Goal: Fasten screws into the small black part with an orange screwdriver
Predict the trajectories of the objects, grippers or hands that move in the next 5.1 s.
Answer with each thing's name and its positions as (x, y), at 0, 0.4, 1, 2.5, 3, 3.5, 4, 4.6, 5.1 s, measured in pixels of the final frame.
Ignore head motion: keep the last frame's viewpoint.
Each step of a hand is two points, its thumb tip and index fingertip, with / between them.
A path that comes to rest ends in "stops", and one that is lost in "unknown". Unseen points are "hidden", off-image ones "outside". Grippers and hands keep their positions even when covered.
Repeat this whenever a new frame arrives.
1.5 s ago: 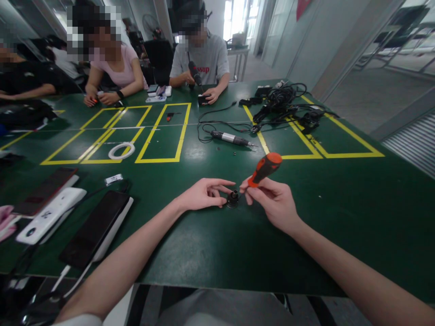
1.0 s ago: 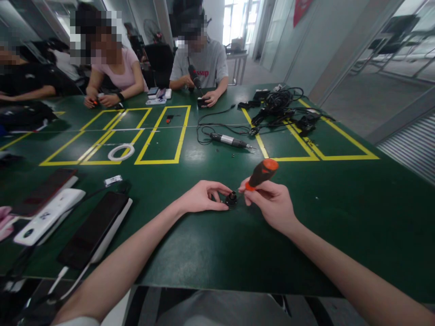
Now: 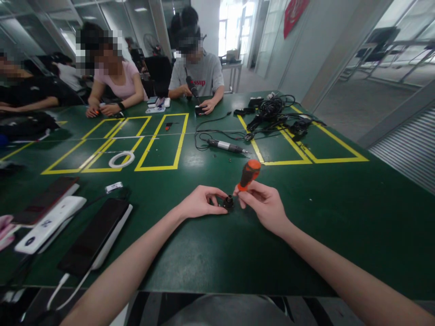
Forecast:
orange and black screwdriver: (247, 177) (251, 188) (250, 177) (241, 175) (247, 173) (247, 174) (244, 175) (249, 171) (247, 169)

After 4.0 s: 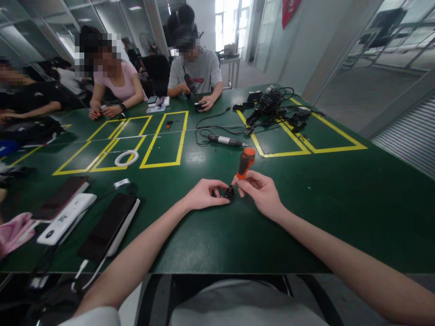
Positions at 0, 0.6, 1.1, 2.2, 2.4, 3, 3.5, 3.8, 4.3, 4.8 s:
orange and black screwdriver: (244, 166) (248, 162) (247, 160) (253, 164) (248, 164) (246, 163) (246, 164) (250, 163) (246, 164) (244, 167)

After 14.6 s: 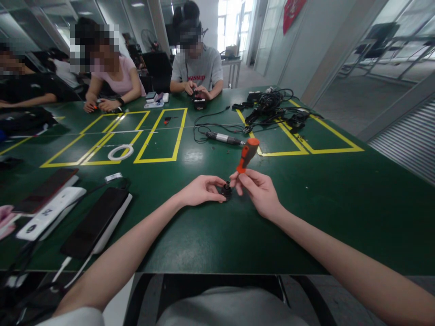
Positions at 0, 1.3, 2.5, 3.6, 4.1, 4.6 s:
orange and black screwdriver: (246, 158) (248, 161) (246, 161) (250, 160) (255, 158) (251, 160)
right hand: (238, 175)/(235, 185) (234, 177)/(237, 179) (238, 176)/(233, 177) (235, 178)/(237, 179) (237, 174)/(239, 176) (238, 176)/(234, 177)

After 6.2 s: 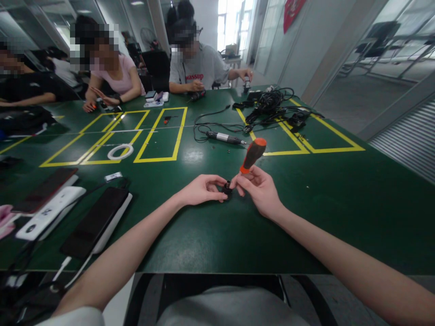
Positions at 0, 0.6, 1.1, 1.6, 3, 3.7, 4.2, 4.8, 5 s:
orange and black screwdriver: (250, 158) (249, 161) (249, 160) (247, 157) (253, 158) (248, 168) (247, 169) (247, 164) (254, 165)
right hand: (235, 177)/(238, 178) (234, 177)/(237, 179) (235, 176)/(236, 180) (237, 175)/(236, 182) (236, 175)/(241, 179) (232, 181)/(238, 185) (235, 181)/(238, 185) (238, 177)/(234, 186) (239, 177)/(238, 180)

